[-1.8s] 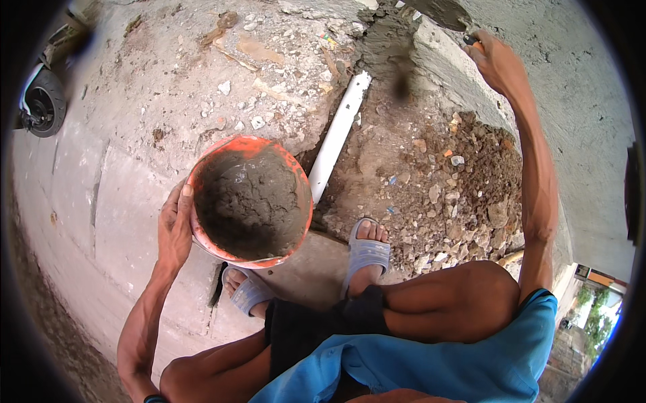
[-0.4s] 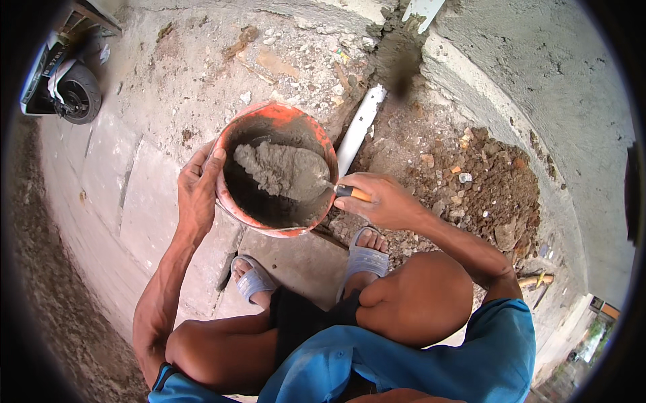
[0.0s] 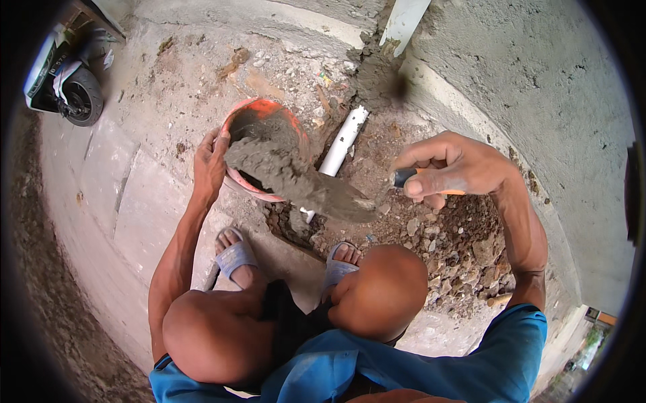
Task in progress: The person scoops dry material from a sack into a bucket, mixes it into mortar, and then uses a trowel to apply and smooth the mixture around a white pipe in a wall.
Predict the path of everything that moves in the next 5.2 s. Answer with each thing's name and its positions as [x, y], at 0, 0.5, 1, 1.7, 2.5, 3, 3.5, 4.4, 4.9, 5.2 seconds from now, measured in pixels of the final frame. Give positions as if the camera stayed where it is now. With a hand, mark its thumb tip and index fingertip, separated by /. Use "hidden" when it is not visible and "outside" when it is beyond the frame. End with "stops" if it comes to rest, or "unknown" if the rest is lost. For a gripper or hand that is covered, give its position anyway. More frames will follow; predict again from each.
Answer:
orange mortar bucket: [264, 149] [259, 143] [262, 83] [272, 85] [275, 86] [268, 87] [261, 81] [261, 87] [266, 83] [270, 84]
trowel with orange handle: [348, 196] [429, 85] [365, 134] [325, 95] [288, 99] [284, 98] [286, 47] [268, 90] [284, 111] [293, 61]
left hand: [226, 133]/[228, 130] [219, 118]/[222, 116] [234, 56]/[235, 56] [242, 61]/[239, 63] [248, 57]/[250, 64] [239, 62]/[244, 69] [231, 59]/[236, 66] [227, 65]/[228, 72] [234, 60]/[235, 68] [232, 61]/[235, 70]
right hand: [406, 179]/[394, 175] [460, 90]/[453, 106] [385, 157]/[397, 149] [347, 116]/[357, 118] [298, 97]/[306, 104] [289, 109]/[298, 101] [323, 61]/[323, 56] [291, 74]/[286, 91] [295, 108]/[309, 113] [315, 74]/[315, 74]

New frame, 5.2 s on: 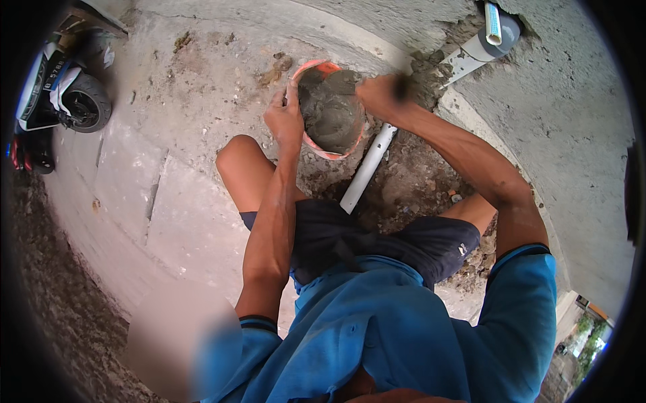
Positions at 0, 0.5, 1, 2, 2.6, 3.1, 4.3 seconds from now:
orange mortar bucket: [328, 110] [323, 110] [330, 109] [329, 110] [326, 113] [313, 114] [326, 112]
trowel with orange handle: [345, 84] [317, 123] [336, 128] [371, 99] [334, 133] [370, 123] [340, 107]
left hand: [289, 84]/[287, 89] [283, 85]/[282, 91] [296, 82]/[293, 86] [297, 84]/[295, 89] [286, 88]/[288, 97] [264, 89]/[273, 100] [294, 88]/[293, 90]
right hand: [367, 101]/[365, 98] [323, 116]/[325, 132] [343, 126]/[358, 140] [396, 124]/[394, 117] [347, 148]/[354, 138] [398, 150]/[402, 135] [355, 129]/[359, 129]

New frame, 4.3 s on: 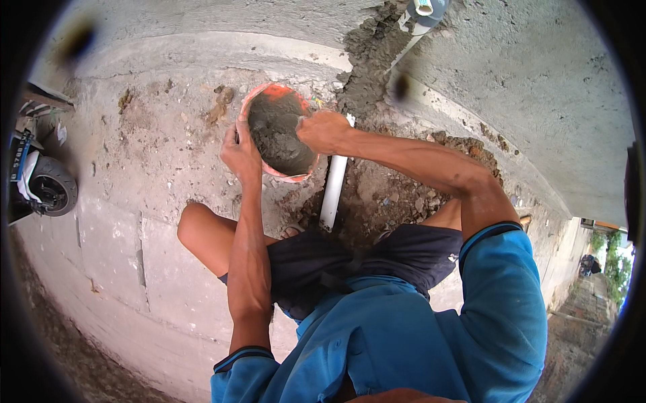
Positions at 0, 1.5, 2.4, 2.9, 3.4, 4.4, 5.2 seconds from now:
trowel with orange handle: [293, 123] [488, 88] [462, 75] [472, 110] [450, 98] [422, 74] [315, 97]
left hand: [242, 117]/[242, 120] [216, 119]/[230, 138] [223, 115]/[236, 134] [221, 118]/[232, 128] [223, 116]/[236, 135] [240, 109]/[242, 117] [249, 118]/[243, 118]
right hand: [314, 140]/[318, 138] [515, 97]/[518, 107] [491, 92]/[486, 91] [502, 137]/[497, 129] [479, 106]/[482, 120] [443, 93]/[442, 83] [345, 128]/[345, 122]

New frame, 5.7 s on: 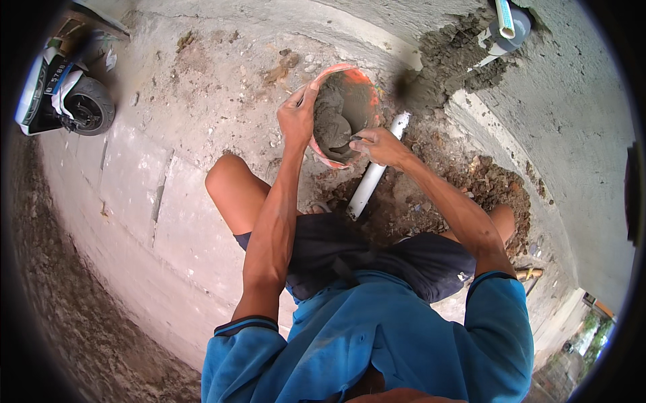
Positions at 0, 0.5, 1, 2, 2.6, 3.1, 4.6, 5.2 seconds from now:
orange mortar bucket: [342, 116] [330, 112] [328, 113] [296, 112] [562, 330] [560, 368] [574, 346] [563, 323]
trowel with orange handle: [341, 138] [391, 129] [477, 125] [437, 180] [589, 298] [547, 380] [557, 368] [557, 371]
left hand: [311, 86]/[309, 87] [290, 83]/[296, 92] [284, 84]/[292, 96] [272, 127]/[274, 137] outside/[529, 389] [545, 400]/[554, 371] [575, 346]/[574, 342] [558, 333]/[555, 329]
right hand: [350, 146]/[354, 140] [428, 158]/[427, 148] [510, 145]/[506, 156] [444, 212]/[429, 209] [559, 365]/[566, 338] outside [548, 381]/[549, 379] [553, 375]/[551, 375]

